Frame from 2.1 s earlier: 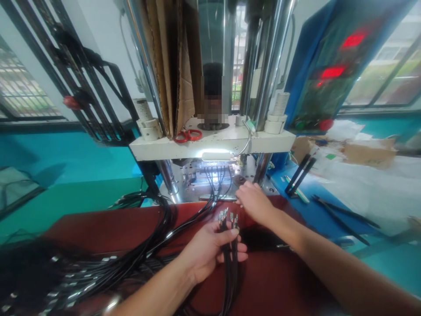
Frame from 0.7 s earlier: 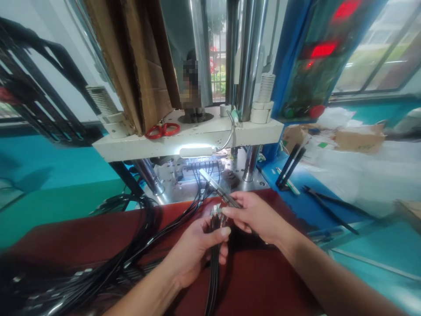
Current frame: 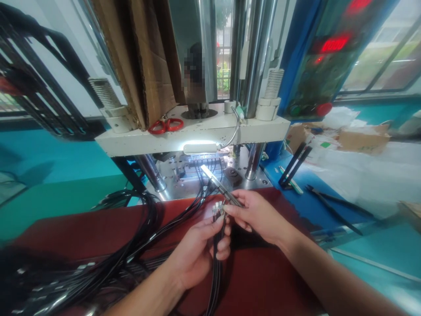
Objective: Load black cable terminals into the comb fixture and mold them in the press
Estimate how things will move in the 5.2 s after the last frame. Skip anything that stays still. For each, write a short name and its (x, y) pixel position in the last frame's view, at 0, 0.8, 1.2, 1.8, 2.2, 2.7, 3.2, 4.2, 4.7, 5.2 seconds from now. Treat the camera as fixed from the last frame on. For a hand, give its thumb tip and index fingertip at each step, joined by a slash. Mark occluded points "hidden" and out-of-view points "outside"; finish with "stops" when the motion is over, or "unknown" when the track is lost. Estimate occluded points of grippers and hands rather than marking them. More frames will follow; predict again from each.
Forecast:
metal comb fixture bar: (224, 190) (224, 190) (224, 190) (232, 195) (229, 196) (226, 199) (230, 198) (227, 199) stops
bundle of black cables with metal terminals: (218, 244) (215, 244) (215, 243) (216, 242) (219, 244) (219, 243) (216, 243) (210, 241) stops
left hand: (224, 220)/(230, 224) (233, 224)/(231, 223) (229, 217)/(227, 228) (233, 216)/(232, 223) (237, 219)/(238, 226) (236, 219)/(237, 230) (228, 223)/(230, 219) (228, 217)/(226, 223) (230, 217)/(227, 227) (230, 218)/(227, 227)
right hand: (227, 207)/(226, 207) (226, 208)/(224, 203) (227, 208)/(224, 202) (236, 190)/(233, 206) (233, 194)/(231, 208) (231, 198)/(230, 212) (233, 194)/(233, 208) (232, 195)/(230, 209) (231, 197)/(223, 207) (229, 200)/(223, 209)

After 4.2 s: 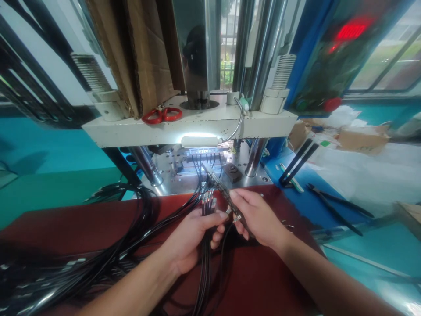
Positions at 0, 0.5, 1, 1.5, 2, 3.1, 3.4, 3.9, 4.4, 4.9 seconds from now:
left hand: (227, 215)/(225, 222) (230, 216)/(225, 226) (230, 217)/(226, 226) (215, 205)/(217, 210) (225, 206)/(221, 216) (227, 211)/(222, 219) (219, 203)/(220, 210) (218, 200)/(215, 205) (222, 202)/(215, 215) (224, 203)/(217, 217)
right hand: (232, 193)/(229, 207) (231, 195)/(222, 204) (229, 198)/(221, 206) (232, 193)/(226, 203) (230, 195)/(221, 203) (228, 200)/(224, 212) (230, 195)/(225, 203) (229, 196)/(222, 201) (230, 196)/(221, 202) (228, 200)/(221, 206)

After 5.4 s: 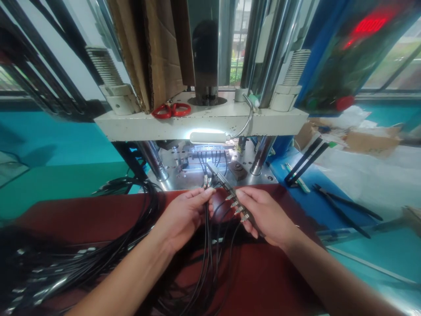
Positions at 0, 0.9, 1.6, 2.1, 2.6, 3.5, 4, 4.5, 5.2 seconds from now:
metal comb fixture bar: (234, 195) (233, 196) (231, 198) (230, 200) (232, 198) (231, 200) (229, 202) (228, 203) (233, 200)
bundle of black cables with metal terminals: (212, 233) (210, 234) (209, 239) (209, 240) (210, 239) (209, 240) stops
left hand: (214, 191)/(217, 195) (215, 193)/(211, 200) (218, 197)/(213, 210) (219, 198)/(213, 210) (213, 191)/(215, 199) (210, 189)/(206, 200) (214, 195)/(206, 202) (214, 196)/(207, 204) (207, 189)/(202, 197)
right hand: (237, 193)/(230, 198) (237, 192)/(228, 197) (235, 194)/(226, 200) (234, 197)/(225, 200) (236, 194)/(226, 199) (236, 195)/(229, 208) (233, 198)/(228, 212) (233, 202)/(230, 218) (236, 196)/(233, 211)

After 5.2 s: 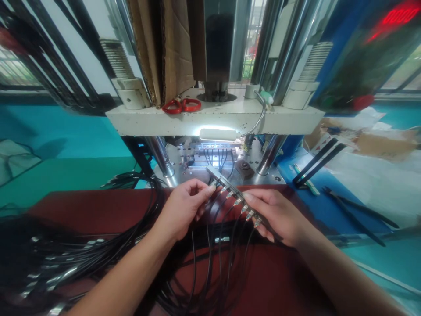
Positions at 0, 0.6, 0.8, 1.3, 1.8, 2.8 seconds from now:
metal comb fixture bar: (241, 199) (240, 202) (239, 202) (237, 203) (236, 206) (242, 207)
bundle of black cables with metal terminals: (219, 241) (218, 243) (218, 243) (218, 245) (218, 250) (220, 246)
bundle of black cables with metal terminals: (218, 167) (218, 167) (218, 167) (218, 167) (218, 167) (204, 193)
left hand: (215, 187)/(209, 195) (217, 189)/(213, 202) (217, 189)/(216, 202) (218, 191)/(213, 203) (218, 192)/(214, 204) (212, 196)/(209, 194)
right hand: (245, 195)/(241, 210) (243, 198)/(240, 212) (243, 199)/(238, 212) (243, 202)/(240, 221) (242, 204)/(243, 225) (249, 214)/(254, 225)

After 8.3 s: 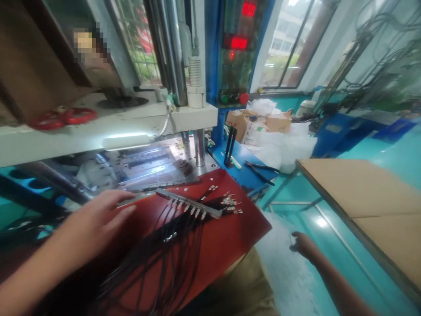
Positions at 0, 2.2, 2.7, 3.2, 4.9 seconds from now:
metal comb fixture bar: (189, 203) (158, 160) (157, 162) (157, 161) hidden
bundle of black cables with metal terminals: (170, 244) (159, 191) (165, 189) (166, 190) (169, 194)
metal comb fixture bar: (139, 196) (180, 185) stops
left hand: (134, 208)/(136, 199) (157, 187)/(154, 200) (165, 188)/(163, 198) (150, 183)/(150, 183) unknown
right hand: (295, 242)/(293, 238) (165, 143)/(168, 141) (165, 144)/(167, 141) (170, 150)/(173, 151) (172, 153)/(172, 153)

